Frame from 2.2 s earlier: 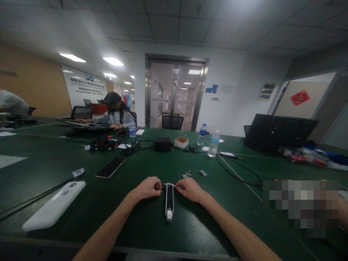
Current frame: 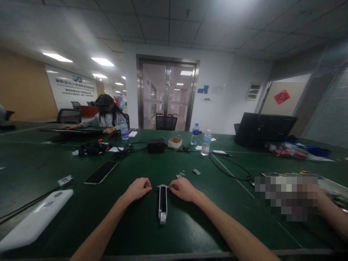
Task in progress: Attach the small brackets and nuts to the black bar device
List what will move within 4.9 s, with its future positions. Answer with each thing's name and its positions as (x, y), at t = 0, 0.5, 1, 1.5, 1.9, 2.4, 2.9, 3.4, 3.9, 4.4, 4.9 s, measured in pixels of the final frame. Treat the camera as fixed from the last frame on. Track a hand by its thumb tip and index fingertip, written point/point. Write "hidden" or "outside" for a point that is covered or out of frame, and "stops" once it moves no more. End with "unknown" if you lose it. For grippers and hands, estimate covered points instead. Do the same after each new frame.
left hand: (151, 188)/(150, 188) (153, 188)/(151, 189) (151, 190)/(151, 190) (151, 192)/(152, 192) (151, 193)/(152, 192) (152, 193)/(152, 193) (152, 193)/(152, 193) (150, 194)/(151, 194) (149, 193)/(150, 194) (138, 258)/(146, 240) (149, 213)/(153, 216)

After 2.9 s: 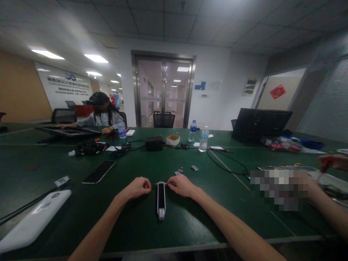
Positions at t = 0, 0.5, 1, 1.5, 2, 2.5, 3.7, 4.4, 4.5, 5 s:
left hand: (150, 190)/(151, 191) (149, 192)/(150, 192) (148, 191)/(148, 191) (139, 253)/(146, 236) (147, 210)/(151, 213) (151, 177)/(151, 177) (154, 185)/(154, 184) stops

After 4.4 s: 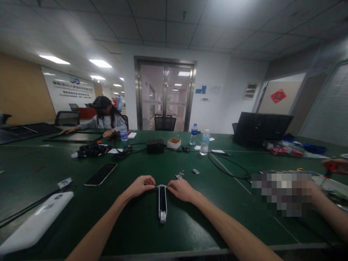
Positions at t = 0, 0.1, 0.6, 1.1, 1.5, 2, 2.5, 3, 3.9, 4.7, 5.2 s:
small metal nut: (183, 172) (183, 172) (183, 172) (183, 172) (183, 172) hidden hidden hidden hidden (170, 186) (168, 186)
right hand: (168, 188)/(167, 188) (168, 188)/(167, 188) (169, 188)/(168, 188) (169, 187)/(168, 188) (168, 187)/(167, 188) (177, 177)/(176, 177) (185, 174)/(181, 172) (185, 175)/(185, 175) (171, 185)/(171, 187) (173, 185)/(170, 186) (171, 186)/(168, 187)

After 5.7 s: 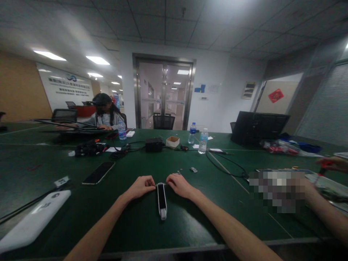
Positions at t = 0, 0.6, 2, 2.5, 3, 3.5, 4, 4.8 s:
left hand: (156, 187)/(155, 187) (156, 187)/(155, 187) (156, 184)/(156, 183) (160, 183)/(159, 180) (158, 182)/(159, 183) (153, 185)/(155, 186) stops
right hand: (170, 182)/(167, 184) (168, 185)/(165, 185) (185, 171)/(182, 171) (162, 182)/(160, 179) (163, 182)/(160, 180) (171, 183)/(170, 185) (170, 185)/(169, 186) (169, 186)/(168, 185)

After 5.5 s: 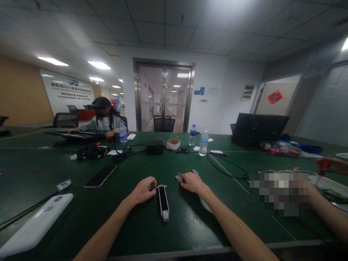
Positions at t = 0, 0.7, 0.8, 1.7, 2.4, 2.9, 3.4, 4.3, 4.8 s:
small metal bracket: (178, 178) (178, 178) (178, 178) (178, 178) (178, 178) (178, 178) (177, 177) (172, 176) (165, 182)
left hand: (155, 190)/(156, 188) (155, 190)/(156, 188) (156, 189)/(156, 188) (158, 187)/(158, 187) (155, 187)/(156, 188) (155, 186)/(156, 186) (156, 188)/(157, 188) (161, 198)/(161, 197) (162, 190)/(161, 191)
right hand: (183, 182)/(184, 183) (185, 178)/(186, 177) (180, 178)/(181, 177) (169, 186)/(169, 186) (173, 184)/(174, 183) (182, 175)/(184, 177) (180, 174)/(182, 175) (174, 172)/(175, 174) (169, 178)/(169, 181)

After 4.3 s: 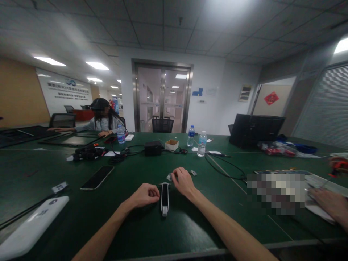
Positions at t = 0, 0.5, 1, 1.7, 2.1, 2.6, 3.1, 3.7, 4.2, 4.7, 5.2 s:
small metal bracket: (170, 178) (163, 184) (161, 184) (157, 183) (152, 182) (153, 186) (154, 186) (154, 189) stops
small metal bracket: (194, 173) (194, 173) (194, 173) (194, 173) (194, 173) (194, 173) (194, 173) (194, 173) (190, 171) (187, 170) (171, 185)
left hand: (159, 199)/(159, 199) (160, 192)/(158, 193) (161, 186)/(162, 186) (156, 182)/(156, 187) (153, 179)/(154, 184) (153, 182)/(153, 179) (154, 183)/(156, 183) (156, 186)/(157, 187) stops
right hand: (173, 173)/(173, 175) (167, 179)/(167, 182) (165, 180)/(165, 183) (163, 189)/(160, 183) (169, 182)/(166, 180) (172, 183)/(171, 185) (170, 186)/(169, 187) (168, 185)/(168, 187) (188, 174)/(188, 170) (188, 170)/(189, 172) (170, 189)/(170, 187)

